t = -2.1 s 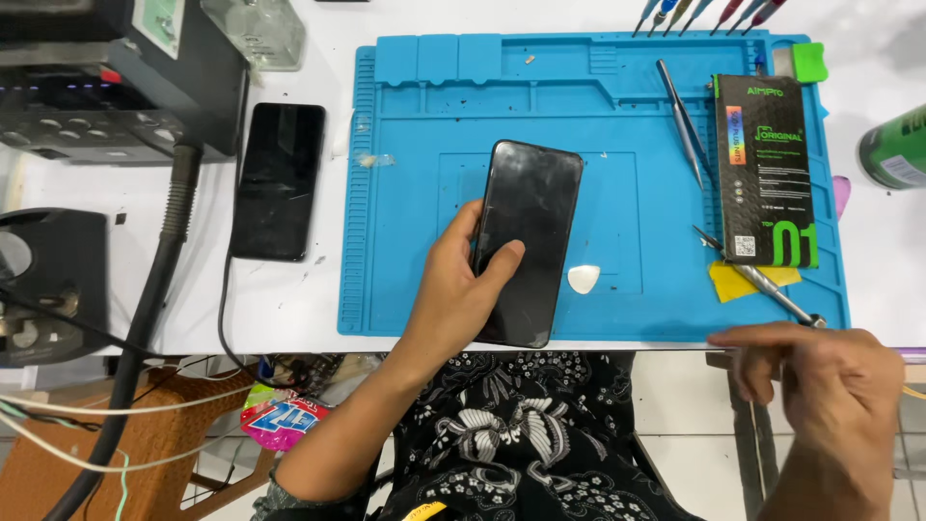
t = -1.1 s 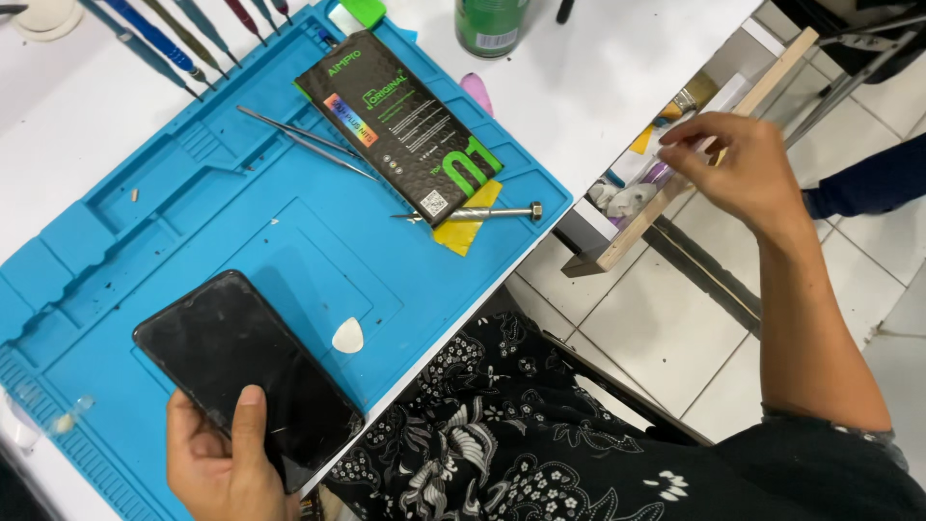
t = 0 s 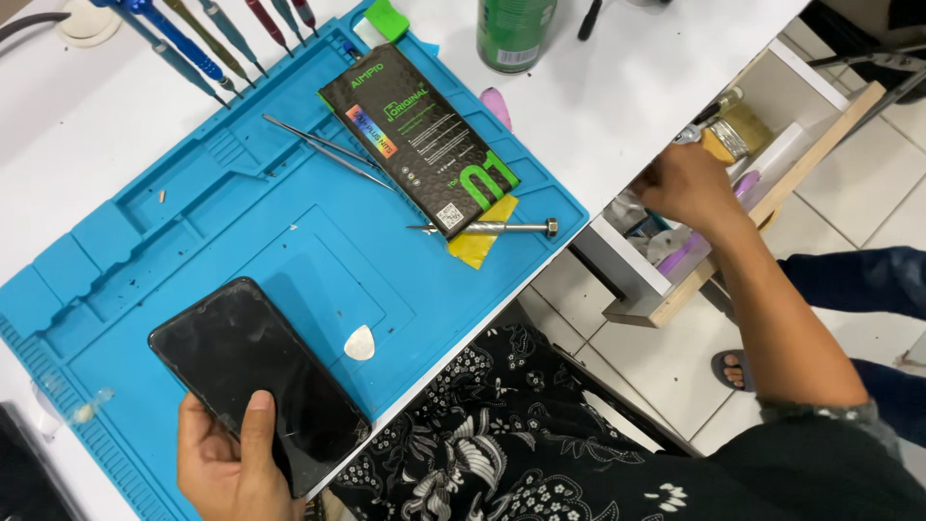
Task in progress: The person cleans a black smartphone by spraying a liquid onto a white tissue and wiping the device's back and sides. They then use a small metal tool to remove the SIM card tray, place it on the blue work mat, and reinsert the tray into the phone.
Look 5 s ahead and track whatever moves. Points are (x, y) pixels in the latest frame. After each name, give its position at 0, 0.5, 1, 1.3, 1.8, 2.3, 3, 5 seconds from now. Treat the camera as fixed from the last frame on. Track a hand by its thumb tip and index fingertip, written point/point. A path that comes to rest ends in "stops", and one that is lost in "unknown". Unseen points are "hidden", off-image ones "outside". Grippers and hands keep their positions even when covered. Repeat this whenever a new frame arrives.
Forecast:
black smartphone with textured back: (260, 384) (249, 399) (233, 415) (237, 413) (238, 420) (214, 440) (209, 438) (217, 429)
white tissue: hidden (700, 145) (389, 275) stops
green spray can: (515, 32) (515, 32) (515, 32) (515, 32) outside (558, 296) (541, 325) (480, 225)
left hand: (261, 399)/(229, 377) (251, 412)/(214, 385) (224, 436)/(199, 398) (229, 432)/(203, 396) (228, 435)/(205, 401) (197, 452)/(178, 414) (194, 455)/(173, 413) (193, 449)/(190, 410)
right hand: (649, 196)/(673, 204) (743, 144)/(737, 153) (387, 282)/(395, 239) (498, 59)/(520, 28) outside (496, 357)/(401, 236) (457, 358)/(391, 280) unknown

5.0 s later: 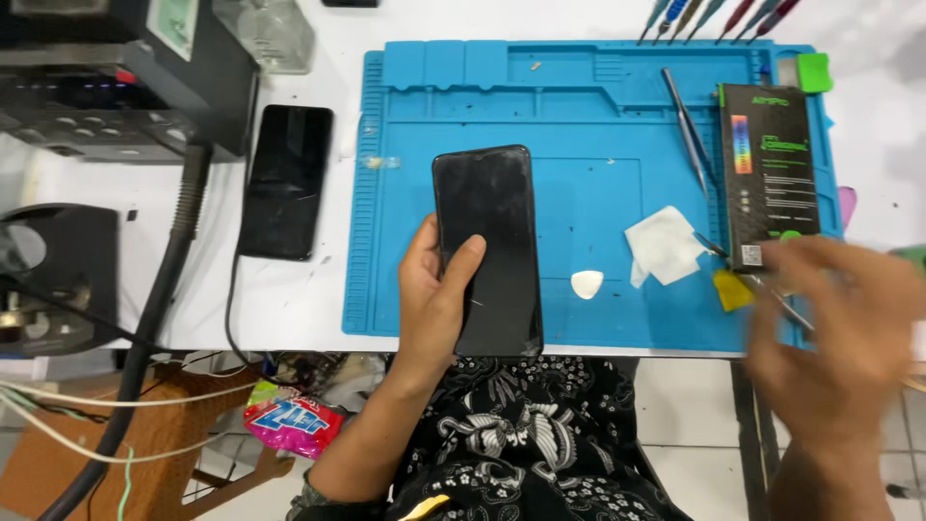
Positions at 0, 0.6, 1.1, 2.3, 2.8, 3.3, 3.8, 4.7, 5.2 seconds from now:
black smartphone with textured back: (489, 250) (458, 243) (515, 261) (514, 274) (519, 271) (518, 284) (503, 283) (498, 277) (496, 276)
white tissue: (664, 245) (628, 245) (488, 295) (476, 300) (475, 285) (523, 292) (510, 293) (508, 298) (496, 220)
left hand: (476, 249)/(475, 222) (450, 239)/(465, 193) (475, 233)/(545, 224) (483, 246)/(550, 247) (491, 249)/(525, 262) (506, 246)/(523, 200) (499, 249)/(468, 190) (492, 246)/(461, 189) (490, 248)/(462, 188)

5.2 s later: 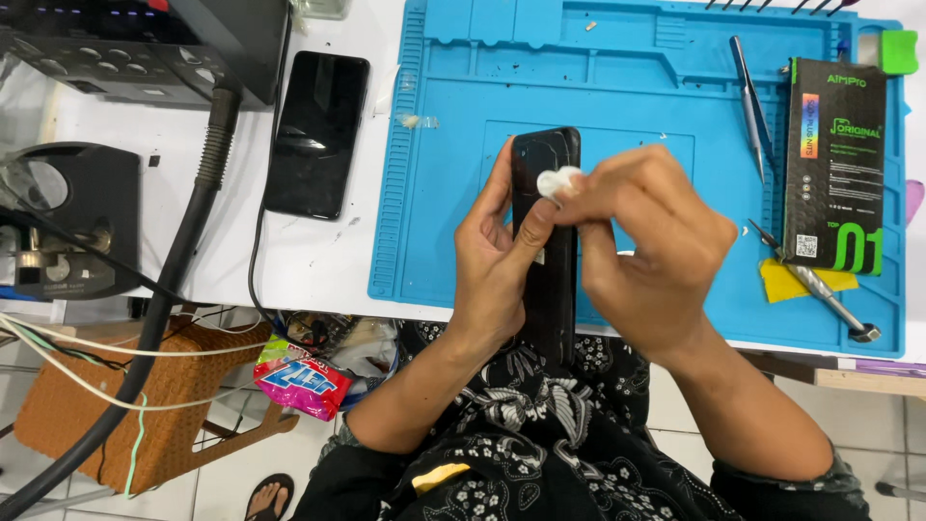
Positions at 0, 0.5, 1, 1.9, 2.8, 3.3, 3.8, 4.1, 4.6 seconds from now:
black smartphone with textured back: (547, 246) (544, 257) (541, 262) (544, 256) (513, 202) (488, 192) (482, 187) (467, 196) (462, 197)
white tissue: (558, 184) (553, 146) (560, 179) (559, 143) (541, 288) (543, 285) (534, 232) (520, 245) (526, 285)
left hand: (549, 214)/(514, 150) (547, 222)/(515, 156) (547, 229)/(510, 159) (551, 221)/(517, 153) (507, 171)/(443, 127) (479, 166)/(404, 125) (473, 172)/(393, 132) (455, 177)/(384, 137) (449, 183)/(382, 140)
right hand: (587, 201)/(562, 235) (584, 161)/(565, 199) (577, 182)/(567, 224) (579, 159)/(565, 199) (551, 296)/(550, 289) (547, 287)/(550, 287) (541, 256)/(548, 257) (529, 263)/(532, 261) (529, 295)/(533, 291)

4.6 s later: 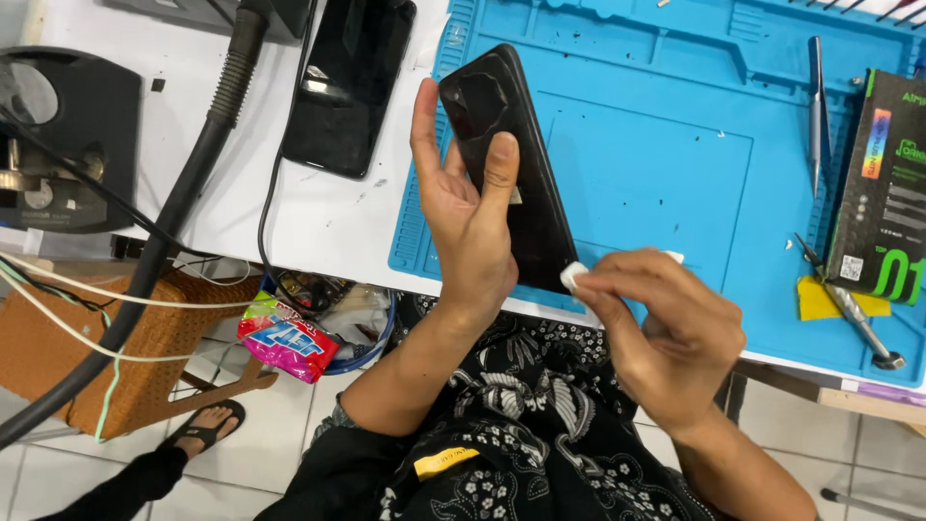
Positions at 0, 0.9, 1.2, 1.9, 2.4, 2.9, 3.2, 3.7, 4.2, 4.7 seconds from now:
black smartphone with textured back: (515, 171) (566, 197) (593, 179) (611, 229) (590, 230) (598, 227) (592, 226) (609, 192) (613, 197) (610, 203)
white tissue: (574, 276) (634, 232) (651, 232) (647, 232) (613, 245) (630, 209) (613, 338) (575, 288) (571, 280) (558, 296)
left hand: (509, 153)/(433, 95) (563, 167)/(493, 90) (598, 181)/(536, 85) (559, 167)/(678, 148) (545, 173)/(650, 160) (548, 173)/(647, 165) (544, 169)/(652, 150) (572, 143)/(665, 138) (582, 158)/(676, 154) (588, 169)/(656, 149)
right hand: (576, 287)/(581, 283) (623, 241)/(640, 243) (651, 249)/(666, 247) (646, 241)/(660, 238) (625, 250)/(622, 250) (631, 223)/(632, 227) (635, 342)/(628, 332) (588, 279)/(584, 277) (596, 276)/(576, 273) (584, 293)/(564, 280)

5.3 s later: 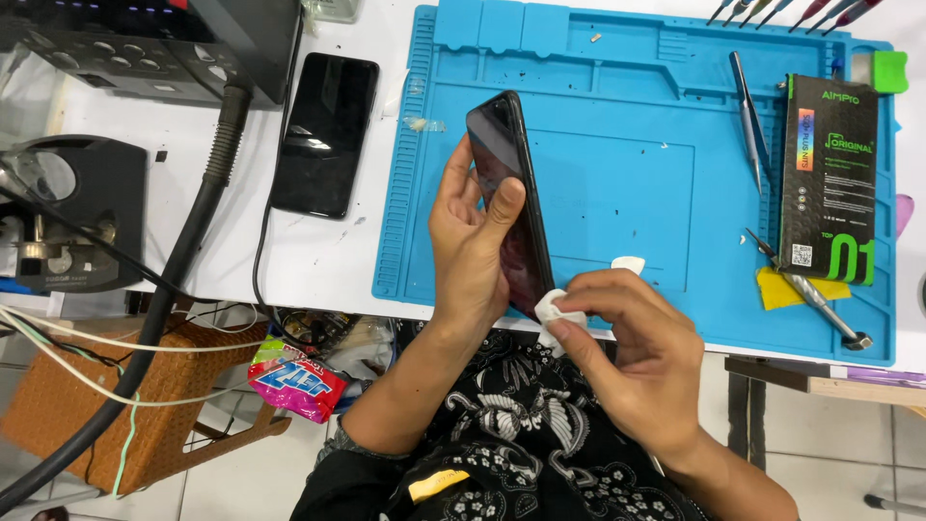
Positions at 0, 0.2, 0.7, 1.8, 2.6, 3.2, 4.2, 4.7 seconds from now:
black smartphone with textured back: (514, 207) (526, 215) (545, 237) (558, 258) (559, 279) (571, 303) (573, 290) (578, 286)
white tissue: (554, 316) (566, 264) (577, 261) (595, 231) (642, 218) (637, 226) (637, 230) (649, 204)
left hand: (517, 191)/(481, 139) (540, 201)/(484, 141) (569, 228)/(504, 149) (591, 272)/(500, 176) (584, 275)/(530, 169) (602, 283)/(593, 198) (595, 277)/(582, 190) (603, 266)/(603, 185)
right hand: (553, 329)/(557, 315) (561, 269)/(570, 259) (586, 265)/(605, 264) (614, 228)/(618, 240) (667, 203)/(650, 239) (640, 213)/(611, 208) (629, 246)/(657, 206) (644, 203)/(620, 182)

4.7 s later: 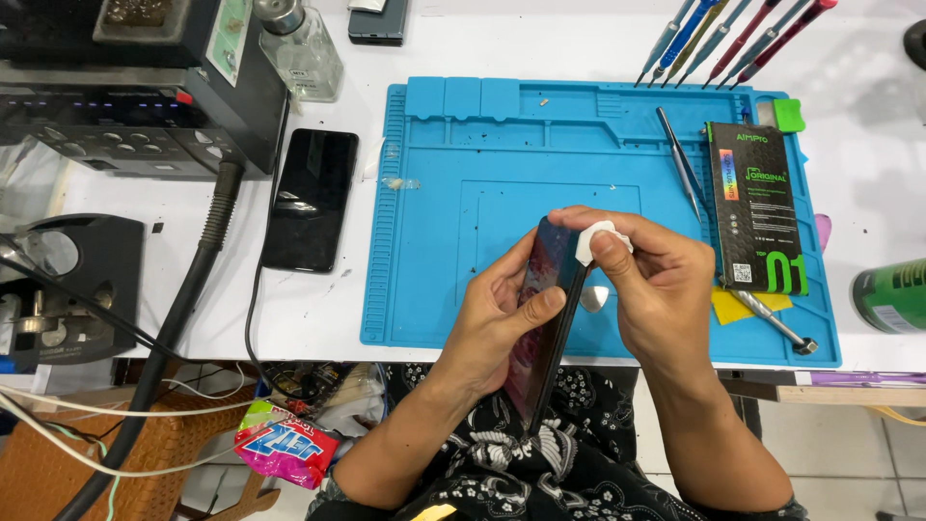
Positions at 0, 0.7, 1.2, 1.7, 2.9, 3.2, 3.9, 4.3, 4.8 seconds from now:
black smartphone with textured back: (546, 318) (541, 315) (549, 316) (546, 317) (508, 307) (512, 312) (504, 298) (495, 312) (504, 309)
white tissue: (599, 242) (621, 231) (601, 277) (598, 270) (683, 232) (622, 260) stops
green spray can: (891, 297) (891, 297) (891, 297) (891, 297) (891, 297) (891, 297) outside (783, 383) (740, 364)
left hand: (562, 298)/(559, 229) (552, 294)/(550, 231) (565, 301)/(546, 228) (563, 299)/(542, 227) (503, 273)/(528, 224) (509, 275)/(535, 225) (496, 272)/(527, 231) (492, 271)/(523, 232) (501, 273)/(527, 231)
right hand: (589, 242)/(569, 226) (632, 233)/(602, 221) (577, 273)/(571, 225) (580, 266)/(567, 226) (679, 250)/(660, 219) (713, 267)/(730, 233) outside (714, 369)/(742, 262) (662, 338)/(669, 256)

